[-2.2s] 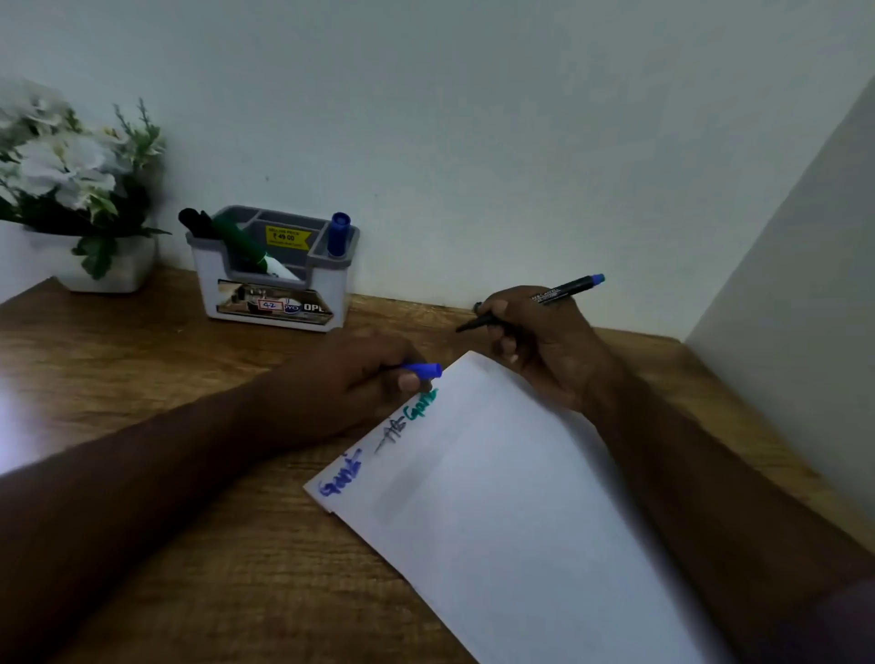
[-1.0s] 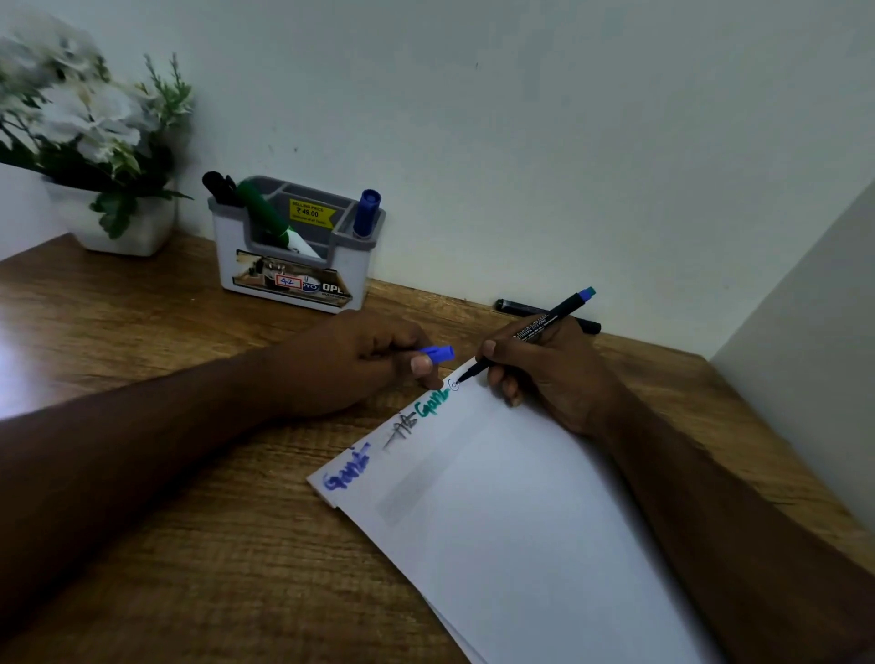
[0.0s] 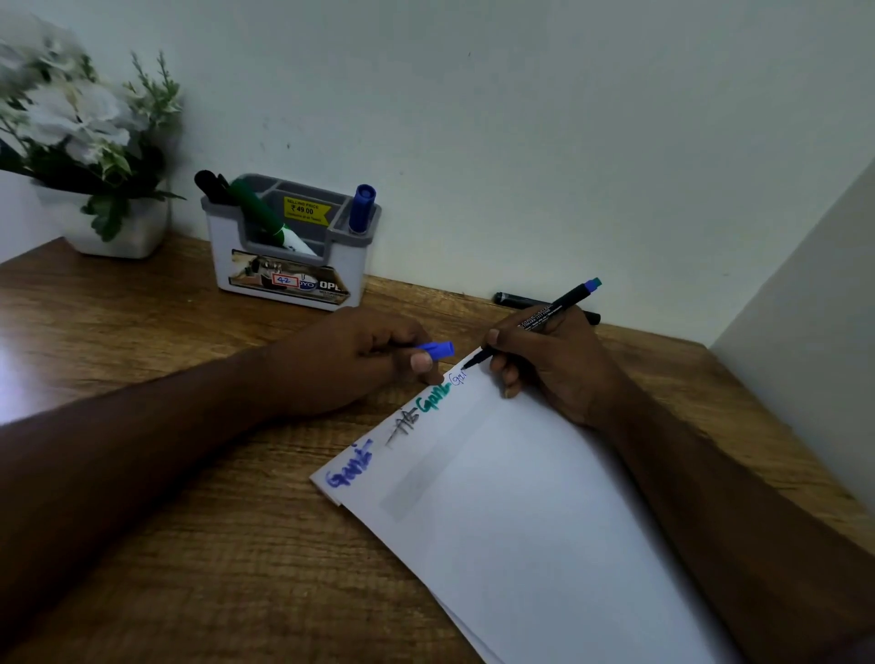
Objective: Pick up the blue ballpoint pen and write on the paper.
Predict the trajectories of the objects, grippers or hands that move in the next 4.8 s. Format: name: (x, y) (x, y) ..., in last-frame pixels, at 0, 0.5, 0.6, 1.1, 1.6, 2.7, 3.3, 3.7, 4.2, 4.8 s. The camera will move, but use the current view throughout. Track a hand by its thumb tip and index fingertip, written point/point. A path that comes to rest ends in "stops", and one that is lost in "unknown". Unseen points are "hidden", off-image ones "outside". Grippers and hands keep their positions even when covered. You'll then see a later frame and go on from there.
black pen with blue end: (533, 322) (539, 319) (540, 317) (543, 319) (569, 295) (551, 306) (529, 312) (496, 331) (507, 320) (417, 110)
blue pen cap: (435, 352) (434, 352) (434, 353) (434, 352) (433, 351) (431, 343) (430, 345) (417, 350) (422, 306) (448, 53)
left hand: (438, 353)/(446, 365) (440, 353)/(444, 373) (442, 352)/(444, 372) (440, 353)/(444, 368) (439, 349)/(443, 365) (432, 343)/(442, 358) (434, 348)/(437, 359) (430, 356)/(438, 371) (425, 344)/(438, 303) (363, 282)/(370, 277)
right hand: (489, 334)/(486, 346) (495, 333)/(494, 345) (495, 332)/(494, 344) (499, 326)/(496, 342) (518, 297)/(511, 312) (494, 301)/(482, 313) (476, 314)/(463, 321) (431, 335)/(415, 339) (454, 343)/(423, 302) (420, 109)/(451, 4)

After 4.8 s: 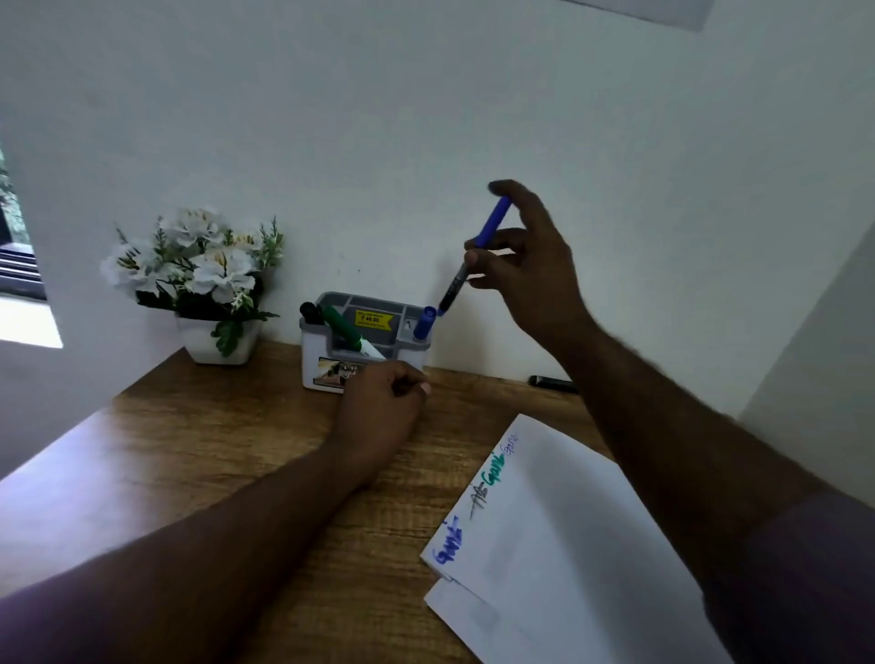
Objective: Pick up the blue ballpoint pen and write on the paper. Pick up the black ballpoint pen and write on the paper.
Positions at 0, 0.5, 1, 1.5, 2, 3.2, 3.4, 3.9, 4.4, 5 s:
black pen with blue end: (472, 257) (431, 312) stops
blue pen cap: (494, 220) (433, 303) stops
black marker pen: (556, 385) (556, 385) (549, 385) (522, 400) (592, 391) (591, 426) (591, 423) (592, 418) (593, 414) (597, 409)
white paper sheets: (581, 561) (581, 561) (581, 561) (581, 561) (588, 586) (566, 612) stops
left hand: (426, 380)/(430, 375) (443, 395)/(450, 390) (460, 402)/(469, 393) (478, 412)/(499, 398) (515, 453)/(498, 410) (516, 509)/(526, 456) stops
right hand: (472, 254)/(493, 185) (518, 337)/(503, 319) (546, 385)/(550, 377) (489, 402)/(501, 388) (583, 350)/(543, 373) (544, 435)/(541, 446) (547, 433)/(545, 443) (547, 429)/(547, 443) (551, 426)/(551, 437) (558, 423)/(554, 434)

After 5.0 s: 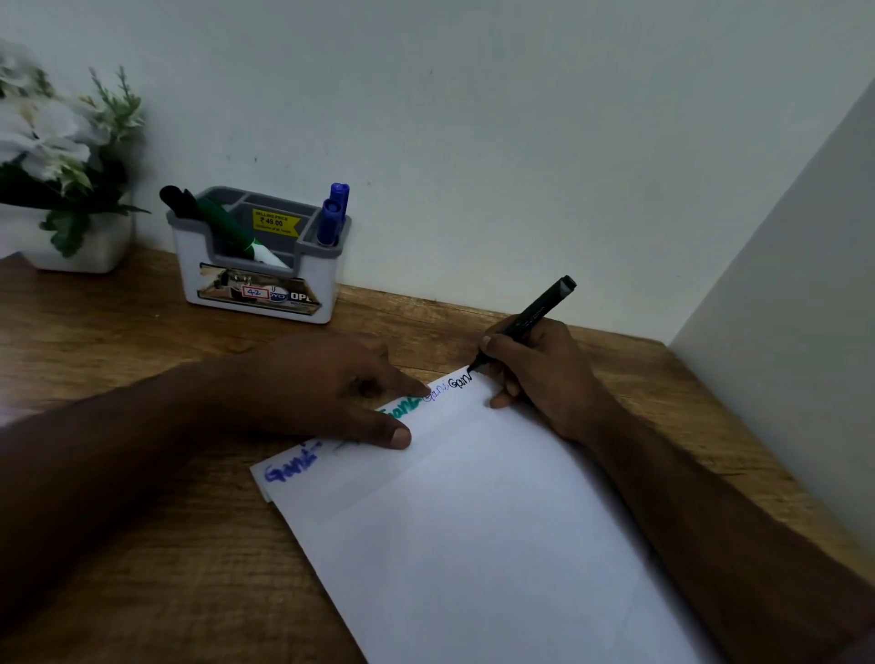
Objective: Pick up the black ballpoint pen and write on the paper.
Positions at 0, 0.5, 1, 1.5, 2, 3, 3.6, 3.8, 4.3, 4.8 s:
black marker pen: (524, 322) (523, 323) (525, 322) (505, 307) (459, 349) (442, 337) (408, 339) (371, 310) (403, 309) (398, 319)
black marker cap: hidden hidden hidden (354, 343) (359, 352) (362, 352) (351, 349) (362, 355) (390, 371) (382, 378)
left hand: (423, 430)/(446, 379) (423, 433)/(445, 380) (419, 430)/(443, 381) (375, 360)/(411, 265) (391, 374)/(415, 273) (389, 370)/(411, 267) (373, 359)/(404, 272) (360, 366)/(383, 259) (346, 372)/(375, 303) (334, 353)/(360, 349)
right hand: (486, 343)/(482, 356) (483, 344)/(478, 355) (486, 338)/(482, 351) (462, 322)/(470, 309) (424, 353)/(413, 334) (407, 342)/(395, 327) (366, 344)/(354, 338) (328, 323)/(335, 333) (376, 318)/(402, 316) (351, 339)/(376, 371)

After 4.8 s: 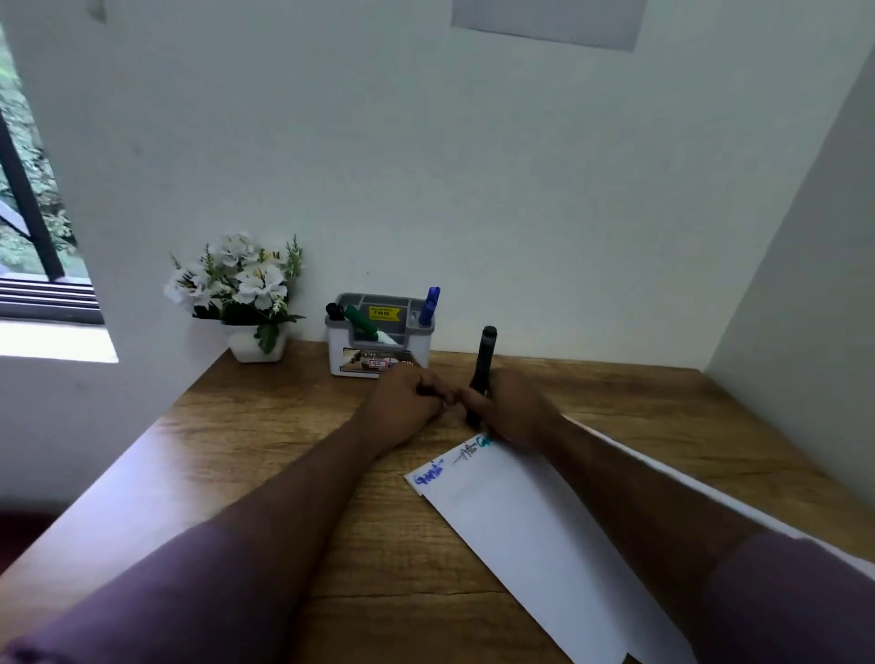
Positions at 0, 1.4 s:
black marker pen: (481, 372) (339, 282)
left hand: (441, 400)/(457, 396) (364, 351)/(374, 353)
right hand: (451, 389)/(469, 410) (338, 279)/(324, 252)

